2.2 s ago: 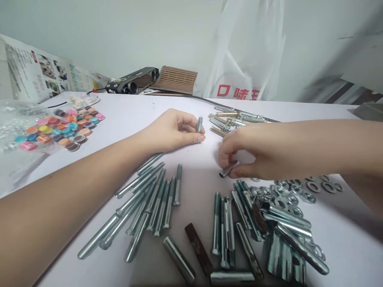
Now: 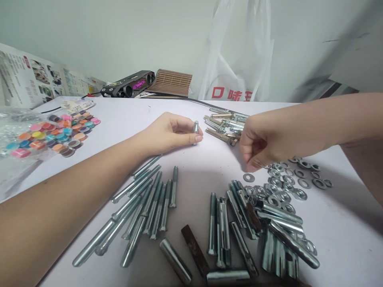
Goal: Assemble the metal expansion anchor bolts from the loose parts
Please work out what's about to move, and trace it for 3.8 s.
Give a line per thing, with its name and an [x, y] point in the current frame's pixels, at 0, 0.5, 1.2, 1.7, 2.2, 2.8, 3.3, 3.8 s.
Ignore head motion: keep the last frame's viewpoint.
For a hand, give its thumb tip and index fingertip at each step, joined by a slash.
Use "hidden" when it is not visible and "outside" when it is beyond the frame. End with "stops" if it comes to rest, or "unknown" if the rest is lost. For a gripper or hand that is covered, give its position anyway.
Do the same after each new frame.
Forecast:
flat silver washer: [249, 178] [247, 177] [242, 181] [198, 123] [196, 126] [196, 129] hidden hidden
small split lock washer: [247, 167] hidden hidden hidden [198, 122] [198, 124] hidden hidden
right hand: [252, 167]/[255, 167] [250, 173]/[256, 173] [246, 178]/[246, 177] [200, 122]/[204, 129] [197, 118]/[197, 127] [199, 120]/[197, 128] [197, 125]/[190, 132] [198, 123]/[191, 118]

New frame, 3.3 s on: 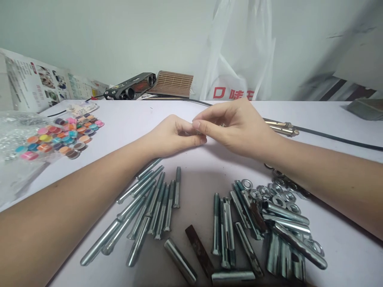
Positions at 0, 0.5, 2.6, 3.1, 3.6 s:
right hand: [200, 126]/[194, 133] [201, 123]/[194, 119] [205, 135]/[203, 131] [206, 128]/[201, 130] [203, 139]/[201, 123]

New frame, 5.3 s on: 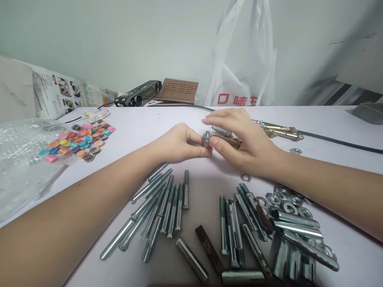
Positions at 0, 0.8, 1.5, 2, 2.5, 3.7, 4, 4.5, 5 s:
silver threaded bolt: [206, 141] [217, 126] [225, 116] [229, 113] [229, 113] hidden hidden hidden hidden
silver threaded bolt: [186, 189] [186, 189] [186, 189] [186, 189] [205, 159] [205, 138] [209, 138] [208, 138] [207, 141]
silver expansion sleeve: [206, 144] [215, 127] [224, 115] [228, 113] [228, 113] hidden hidden hidden hidden
silver expansion sleeve: [235, 225] [235, 225] [235, 225] [235, 225] [235, 225] [218, 122] [214, 122] [209, 132] [207, 143]
flat silver washer: [207, 138] [220, 123] hidden hidden hidden hidden hidden hidden hidden
silver hex nut: [207, 135] [223, 120] hidden hidden hidden hidden hidden hidden hidden
left hand: [213, 154]/[209, 153] [212, 134]/[210, 133] [204, 123]/[201, 136] [206, 124]/[192, 141] [204, 129]/[191, 147] [213, 150]/[203, 152] [214, 150]/[203, 153] [212, 149]/[203, 153] [215, 152]/[210, 141]
right hand: [216, 141]/[205, 129] [222, 114]/[222, 121] [235, 118]/[226, 117] [189, 181]/[214, 188] [210, 161]/[220, 170] [214, 126]/[214, 127] [213, 124]/[211, 127] [214, 132]/[212, 127] [244, 180]/[250, 175]

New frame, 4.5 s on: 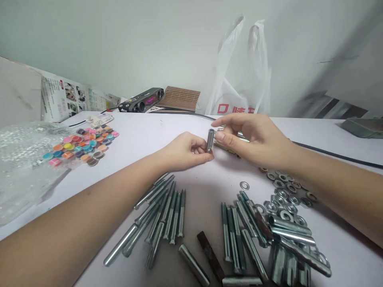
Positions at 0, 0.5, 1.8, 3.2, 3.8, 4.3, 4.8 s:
silver expansion sleeve: [211, 140] [208, 151] stops
flat silver washer: [244, 185] [243, 183] [208, 146] stops
small split lock washer: hidden hidden [262, 168] [210, 145] stops
left hand: [213, 157]/[204, 160] [216, 160]/[211, 149] [216, 159]/[209, 153] [217, 157]/[207, 155] stops
right hand: [216, 142]/[214, 137] [243, 187]/[249, 182] [266, 171]/[291, 165] [222, 135]/[251, 144] [277, 176]/[298, 162] [268, 182]/[296, 175] [274, 186]/[296, 183]

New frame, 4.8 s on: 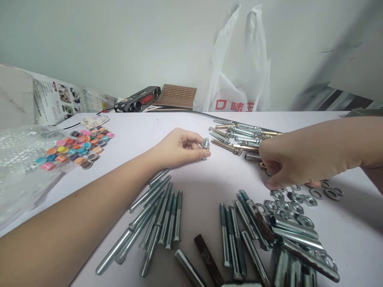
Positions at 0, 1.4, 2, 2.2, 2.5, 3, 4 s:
silver hex nut: [273, 188] [206, 141] [207, 139] [207, 140] [213, 145] [207, 142] [205, 142]
left hand: [214, 156]/[206, 156] [214, 156]/[206, 160] [211, 161]/[199, 162] [212, 160]/[204, 161] [213, 160]/[201, 163] [211, 159]/[207, 161] [210, 160]/[199, 164]
right hand: [276, 184]/[300, 181] [209, 141]/[201, 143] [206, 152]/[202, 132] [216, 135]/[213, 143] [228, 129]/[214, 148] [206, 147]/[208, 139] [210, 151]/[203, 128]

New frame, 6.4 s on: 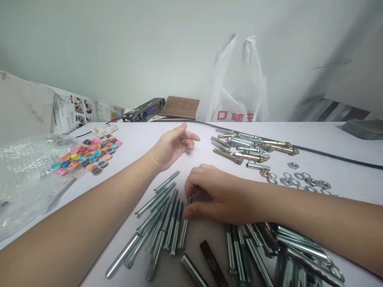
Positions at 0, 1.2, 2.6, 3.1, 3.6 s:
silver threaded bolt: [185, 223] [209, 157] stops
silver expansion sleeve: [194, 272] [191, 267] [209, 152] [207, 162] [208, 160]
left hand: [186, 122]/[198, 140] [215, 164]/[208, 159] [211, 167]/[210, 165] [217, 164]/[213, 161] [216, 166]/[212, 165]
right hand: [185, 215]/[189, 202] outside/[230, 282] [211, 145]/[211, 143] unknown

